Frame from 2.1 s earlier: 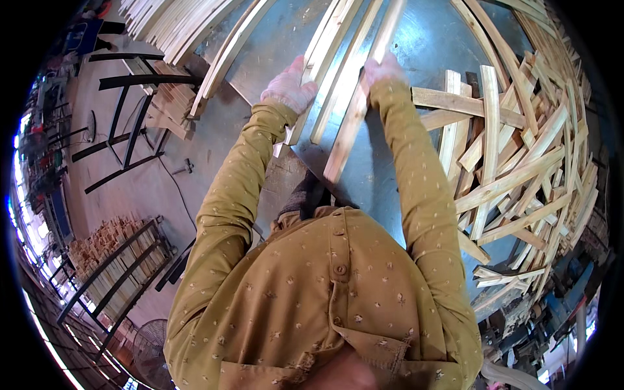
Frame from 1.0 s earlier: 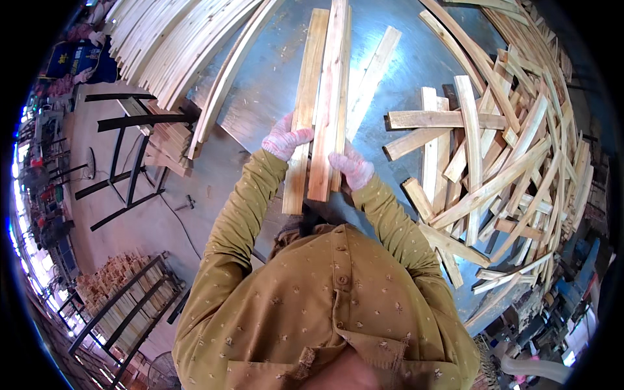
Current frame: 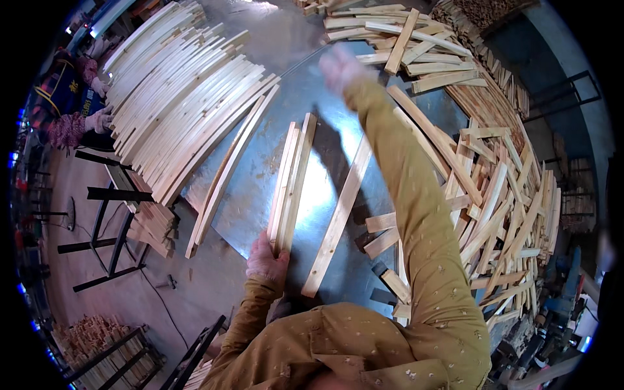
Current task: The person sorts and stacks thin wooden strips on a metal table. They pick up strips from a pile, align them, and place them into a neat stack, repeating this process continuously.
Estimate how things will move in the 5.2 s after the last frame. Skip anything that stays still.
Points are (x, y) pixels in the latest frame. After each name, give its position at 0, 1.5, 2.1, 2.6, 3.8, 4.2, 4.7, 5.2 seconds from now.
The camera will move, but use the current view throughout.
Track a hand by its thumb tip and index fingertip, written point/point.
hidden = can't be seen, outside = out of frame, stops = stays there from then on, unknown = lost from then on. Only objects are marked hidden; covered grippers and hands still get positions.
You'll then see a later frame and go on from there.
bundle of wooden strips: (292, 183) (284, 219) (284, 219) (284, 219) (284, 219) (284, 219) (294, 205) (292, 206)
knotty wooden strip: (340, 214) (433, 244) (348, 236) (304, 217) (310, 232) (310, 232) hidden hidden
tan wooden strip: hidden (478, 248) (421, 231) (392, 281) (339, 214) (322, 208) (318, 196) hidden
tan wooden strip: (434, 315) (434, 315) (434, 315) (417, 320) (369, 199) (335, 224) (331, 202) hidden
brownish wooden strip: (416, 211) (416, 211) (416, 211) (416, 211) (416, 211) (416, 211) (419, 224) (510, 267)
left hand: (285, 253)/(267, 230) (409, 284)/(407, 265) (332, 251)/(345, 251) (298, 253)/(282, 238) (333, 272)/(316, 257) (325, 271)/(303, 249) (300, 259)/(275, 236) (300, 252)/(296, 229)
right hand: (326, 62)/(339, 53) (451, 253)/(475, 249) (410, 289)/(432, 267) (419, 322)/(431, 300) (349, 221)/(357, 215) (360, 260)/(357, 244) (421, 225)/(411, 216) (572, 254)/(573, 215)

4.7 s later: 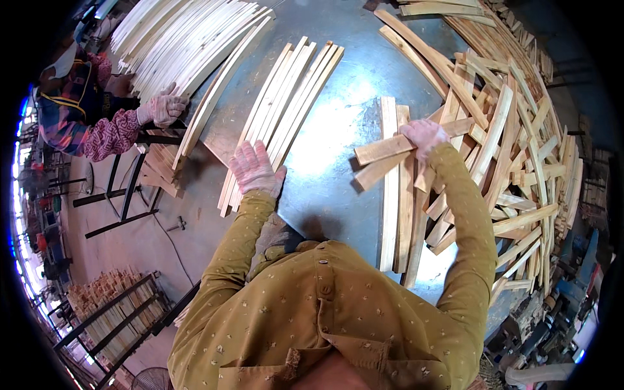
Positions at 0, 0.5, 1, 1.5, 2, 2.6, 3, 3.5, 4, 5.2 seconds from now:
bundle of wooden strips: (276, 112) (277, 116) (273, 121) (273, 121) (283, 121) (303, 127) (302, 137) (341, 33) (311, 130) (297, 127)
brownish wooden strip: (414, 140) (519, 195) (361, 158) (333, 138) (311, 129) (322, 132) (321, 139) (373, 37) hidden hidden
pale curved wooden strip: hidden hidden (252, 88) (233, 72) (220, 86) (220, 86) (220, 86) (220, 86) (220, 86) hidden
left hand: (282, 169)/(257, 142) (286, 165)/(281, 140) (239, 151)/(234, 126) (217, 131)/(202, 106) (269, 142)/(250, 128) (283, 147)/(276, 136) (291, 111)/(277, 90) outside (294, 129)/(286, 110) (241, 135)/(243, 121)
right hand: (417, 142)/(405, 131) (595, 180)/(592, 136) (366, 135)/(362, 126) (335, 129)/(334, 127) (313, 112)/(336, 126) (325, 111)/(352, 113) (337, 104)/(361, 96) (402, 13)/(424, 6) (312, 144)/(347, 126) (312, 147)/(333, 141)

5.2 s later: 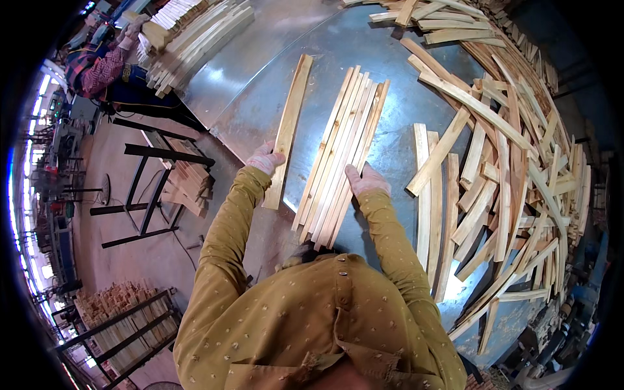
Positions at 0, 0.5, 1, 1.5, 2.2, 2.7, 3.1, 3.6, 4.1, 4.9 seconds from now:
bundle of wooden strips: (340, 151) (342, 160) (338, 136) (289, 101) (229, 79) (226, 55) (205, 58) stops
curved golden wooden strip: (290, 127) (367, 130) (406, 156) (397, 136) (347, 80) (336, 80) (336, 81) (308, 83) (323, 83) (299, 71)
pale wooden strip: hidden hidden hidden hidden hidden hidden hidden hidden (229, 65) (215, 128)
left hand: (284, 156)/(285, 143) (349, 167)/(319, 135) (332, 195)/(307, 158) (275, 135)/(281, 119) (202, 105)/(216, 97) (213, 101)/(212, 76) (204, 84)/(199, 70) (273, 90)/(285, 93) (186, 107)/(197, 108) (134, 129)/(142, 120)
right hand: (354, 170)/(371, 165) (359, 206)/(364, 192) (390, 230)/(391, 224) (372, 199)/(374, 196) (313, 125)/(321, 126) (303, 125)/(309, 129) (304, 130)/(313, 131) (280, 141)/(293, 138) (301, 141)/(314, 136) (236, 147)/(229, 118)

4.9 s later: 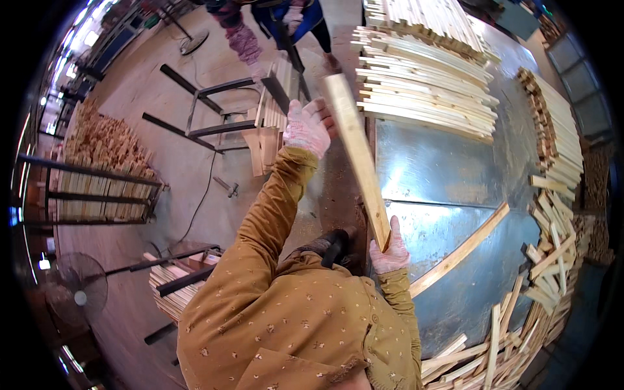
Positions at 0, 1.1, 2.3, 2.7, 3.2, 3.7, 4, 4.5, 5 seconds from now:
yellowish wooden strip: (455, 351) (455, 351) (455, 351) (455, 351) (455, 351) (455, 351) (455, 351) (418, 361) (412, 350)
curved golden wooden strip: (460, 252) (460, 252) (460, 252) (471, 244) (439, 250) (570, 260) hidden hidden hidden
pale wooden strip: (357, 161) (413, 120) (269, 97) hidden hidden hidden hidden hidden hidden
pinkish wooden strip: hidden (419, 147) (271, 91) hidden hidden hidden hidden hidden hidden
left hand: (304, 97)/(324, 99) (309, 136)/(317, 137) (264, 107)/(257, 108) (253, 105)/(246, 106) (370, 248)/(373, 249) (553, 252)/(551, 247) (443, 341)/(438, 338) (416, 372)/(411, 366) (410, 356)/(401, 344)
right hand: (375, 243)/(397, 218) (388, 141)/(401, 140) (438, 155)/(445, 161) (418, 263)/(440, 288) (381, 273)/(391, 276) (380, 351)/(388, 354) (426, 367)/(430, 375) (383, 378)/(400, 383) outside

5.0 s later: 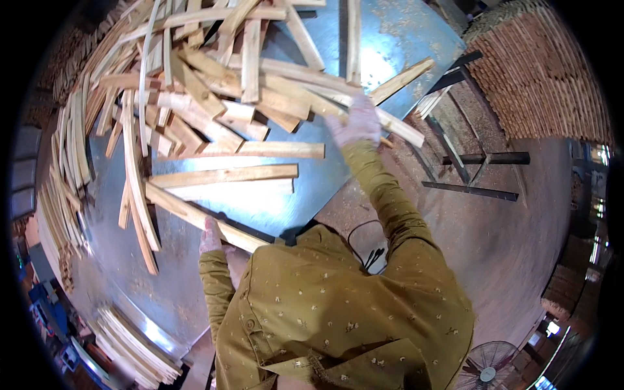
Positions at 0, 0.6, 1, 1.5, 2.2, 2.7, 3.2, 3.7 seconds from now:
yellowish wooden strip: (205, 219) (205, 196) (205, 196) (205, 196) (205, 196) hidden hidden hidden
light wooden strip: (398, 83) (347, 70) (140, 198) (130, 163) (104, 104) hidden hidden hidden
pointed wooden strip: (317, 102) (317, 102) (308, 101) (415, 114) (245, 162) (437, 101) (443, 101) hidden
left hand: (208, 216)/(218, 222) (266, 206)/(269, 189) (202, 240)/(199, 227) (203, 227)/(204, 215) (244, 183)/(258, 181) (281, 150)/(280, 134) (190, 205)/(172, 203) (227, 216)/(211, 208)
right hand: (326, 117)/(352, 96) (320, 138)/(337, 108) (340, 131)/(352, 115) (482, 102)/(481, 66) (244, 151)/(241, 115) (404, 174)/(398, 168) (422, 118)/(423, 122) (426, 106)/(428, 107)

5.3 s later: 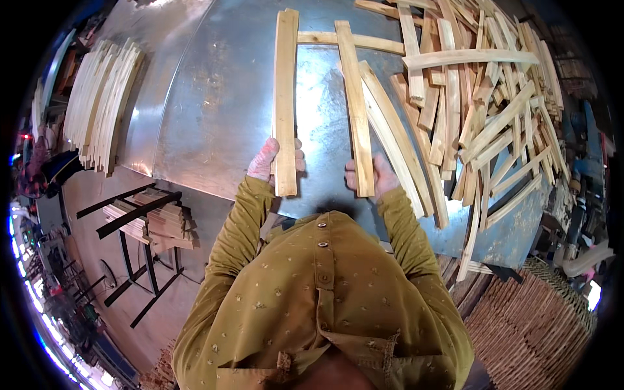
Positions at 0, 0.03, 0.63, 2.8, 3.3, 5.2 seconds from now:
flat yellowish wooden strip: (286, 102) (287, 105) (289, 96) (284, 65) stops
curved light wooden strip: hidden hidden (325, 94) (330, 80) (301, 73) (233, 43)
curved whitish wooden strip: (470, 57) (470, 57) (470, 57) (470, 57) (448, 37) (228, 20)
left hand: (268, 140)/(296, 140) (271, 141)/(298, 142) (290, 145)/(298, 144) (307, 111)/(343, 122) (273, 142)/(294, 130) (244, 94)/(253, 86)
right hand: (380, 150)/(357, 156) (378, 159)/(358, 163) (350, 160)/(332, 152) (360, 77)/(367, 51) (407, 40)/(416, 46) (358, 172)/(349, 168)

